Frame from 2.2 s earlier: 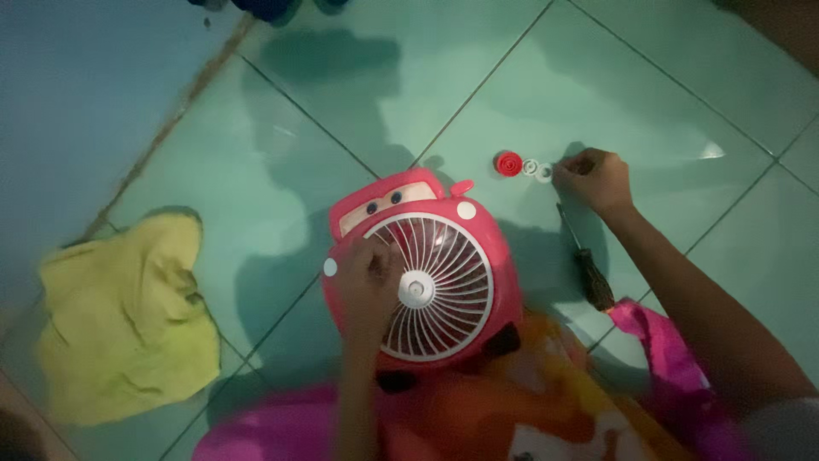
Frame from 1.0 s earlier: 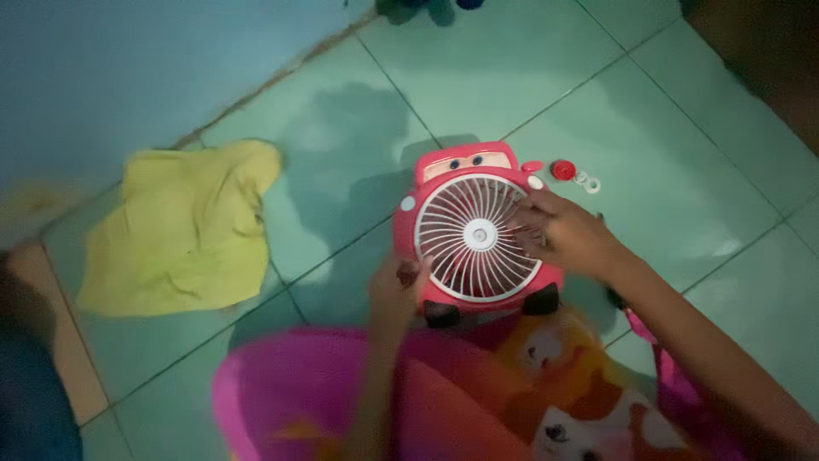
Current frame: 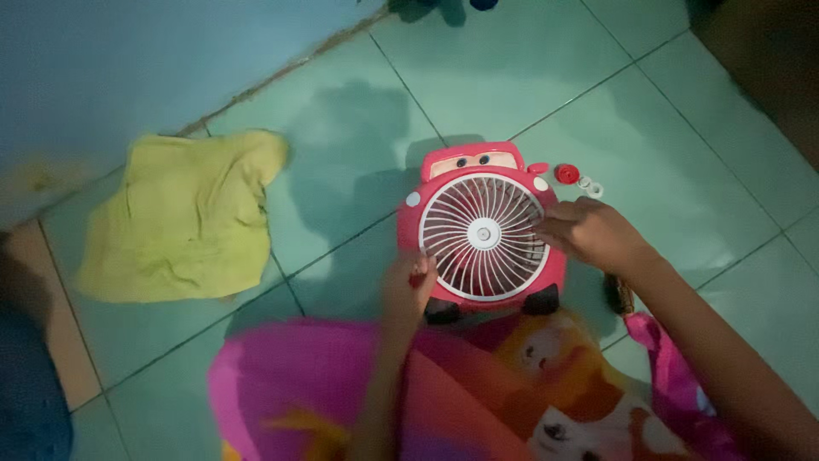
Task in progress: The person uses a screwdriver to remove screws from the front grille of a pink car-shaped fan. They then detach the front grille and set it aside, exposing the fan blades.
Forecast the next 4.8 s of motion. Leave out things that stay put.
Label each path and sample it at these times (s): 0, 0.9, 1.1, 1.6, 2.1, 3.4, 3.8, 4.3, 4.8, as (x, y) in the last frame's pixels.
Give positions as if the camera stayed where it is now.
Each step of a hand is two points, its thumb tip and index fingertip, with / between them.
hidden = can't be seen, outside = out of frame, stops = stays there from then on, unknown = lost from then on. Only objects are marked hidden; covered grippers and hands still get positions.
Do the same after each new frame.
white round fan grille: (484, 236) (570, 185) (657, 155) (689, 199) (636, 187) (664, 212) (679, 210) (675, 192) (652, 193)
left hand: (432, 265)/(418, 277) (431, 253)/(423, 246) (440, 246)/(428, 240) (537, 238)/(528, 206) (625, 228)/(614, 227) (590, 213)/(589, 202) (553, 192)/(558, 174) (521, 218)/(533, 196) (472, 239)/(470, 222)
right hand: (544, 240)/(543, 229) (628, 224)/(629, 218) (700, 217)/(699, 217) (693, 252)/(687, 251) (617, 246)/(616, 249) (704, 252)/(682, 242) (719, 250)/(704, 239) (689, 233)/(682, 236) (652, 251)/(655, 259)

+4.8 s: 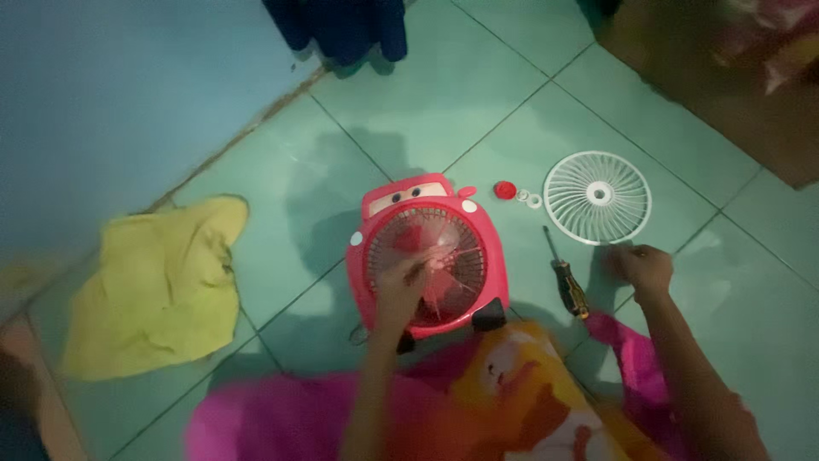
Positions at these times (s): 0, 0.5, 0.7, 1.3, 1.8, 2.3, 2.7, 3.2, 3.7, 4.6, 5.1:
black and yellow screwdriver: (567, 282) (567, 282) (567, 282) (567, 282) (562, 282) (555, 251) (507, 221) (406, 238) (394, 244) (383, 245) (367, 246)
left hand: (430, 263)/(428, 247) (369, 259)/(370, 262) (369, 266)/(357, 244) (374, 267)/(347, 245) (375, 268)/(347, 243) (374, 266)/(354, 240) (378, 265)/(351, 247) (381, 265)/(363, 244) (380, 264)/(359, 241) (380, 264)/(357, 240) (381, 266)/(351, 245)
right hand: (618, 249)/(623, 256) (557, 291)/(582, 287) (596, 253)/(624, 231) (590, 252)/(601, 221) (558, 305)/(589, 287) (592, 267)/(597, 245) (578, 196)/(575, 197) (466, 232)/(477, 204) (451, 249)/(461, 222) (448, 245)/(456, 217) (441, 250)/(449, 227)

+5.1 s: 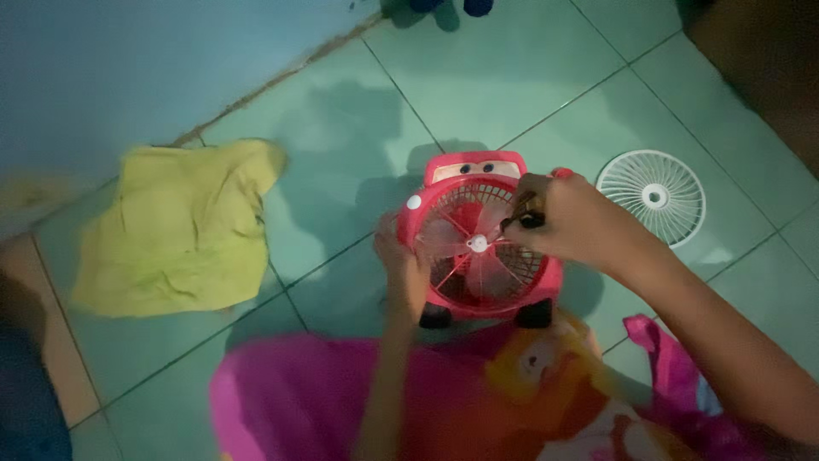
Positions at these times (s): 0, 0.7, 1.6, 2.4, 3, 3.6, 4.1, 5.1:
black and yellow screwdriver: (523, 219) (490, 221) (494, 217) (513, 203) (514, 209) (505, 209) (497, 212) (504, 217)
left hand: (420, 243)/(392, 217) (428, 256)/(399, 214) (428, 263)/(399, 233) (420, 241)/(402, 213) (421, 233)/(408, 208) (420, 242)/(398, 213) (419, 242)/(398, 218) (421, 247)/(406, 219)
right hand: (510, 235)/(518, 212) (492, 239)/(446, 205) (487, 213)/(499, 185) (498, 219)/(515, 183) (499, 228)/(515, 183) (494, 216)/(503, 184) (482, 212)/(496, 188) (504, 239)/(499, 181)

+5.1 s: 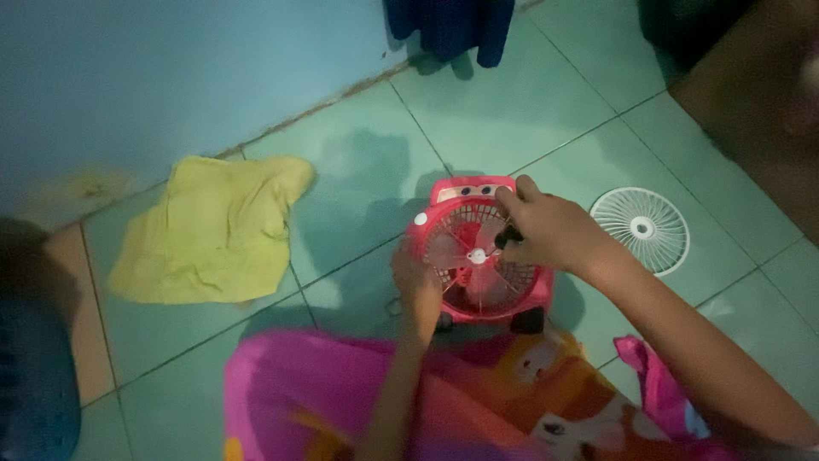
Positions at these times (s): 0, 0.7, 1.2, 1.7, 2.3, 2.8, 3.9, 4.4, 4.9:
left hand: (430, 264)/(419, 237) (435, 255)/(431, 236) (435, 262)/(434, 230) (437, 256)/(425, 229) (434, 263)/(418, 228) (433, 269)/(413, 237) (429, 263)/(412, 235) (433, 267)/(407, 245) (429, 265)/(409, 237)
right hand: (506, 254)/(503, 204) (505, 263)/(496, 208) (484, 227)/(499, 213) (494, 241)/(500, 203) (506, 241)/(516, 205) (501, 242)/(500, 209) (488, 252)/(491, 235) (507, 252)/(513, 216) (508, 233)/(521, 207)

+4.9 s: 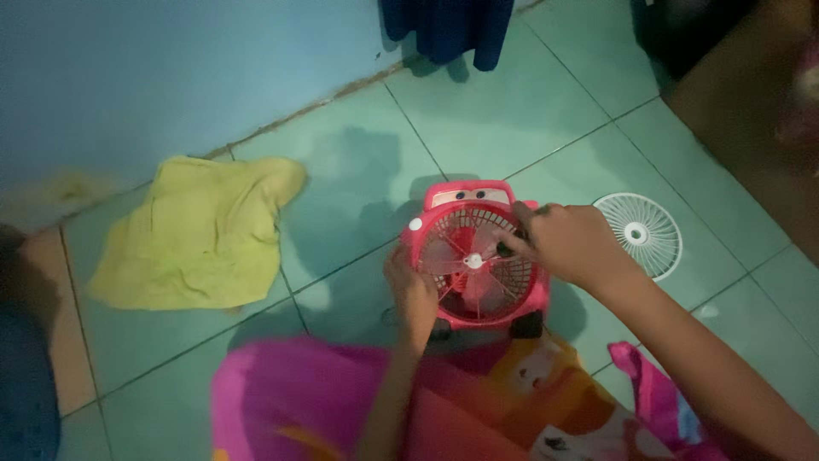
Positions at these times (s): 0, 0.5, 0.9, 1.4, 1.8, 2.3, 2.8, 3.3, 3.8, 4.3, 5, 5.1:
right hand: (503, 240)/(517, 214) (501, 250)/(508, 210) (500, 263)/(512, 231) (501, 248)/(511, 212) (495, 261)/(494, 221) (475, 262)/(485, 225) (483, 256)/(489, 223) (498, 265)/(492, 215) (499, 261)/(488, 219) (502, 266)/(495, 229) (495, 263)/(501, 221) (498, 257)/(502, 216)

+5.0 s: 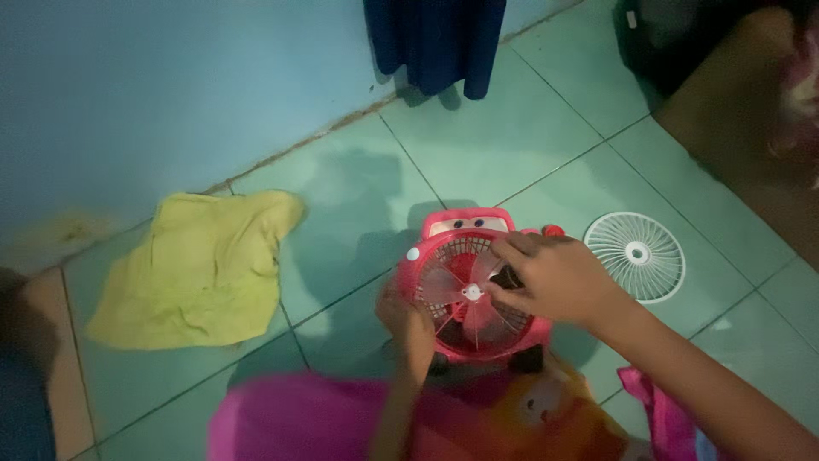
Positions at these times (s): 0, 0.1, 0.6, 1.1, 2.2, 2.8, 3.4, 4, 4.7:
right hand: (492, 290)/(497, 246) (495, 284)/(498, 241) (501, 292)/(499, 246) (502, 281)/(502, 250) (499, 291)/(494, 245) (483, 287)/(484, 256) (511, 285)/(505, 241) (495, 279)/(505, 252) (513, 289)/(494, 260)

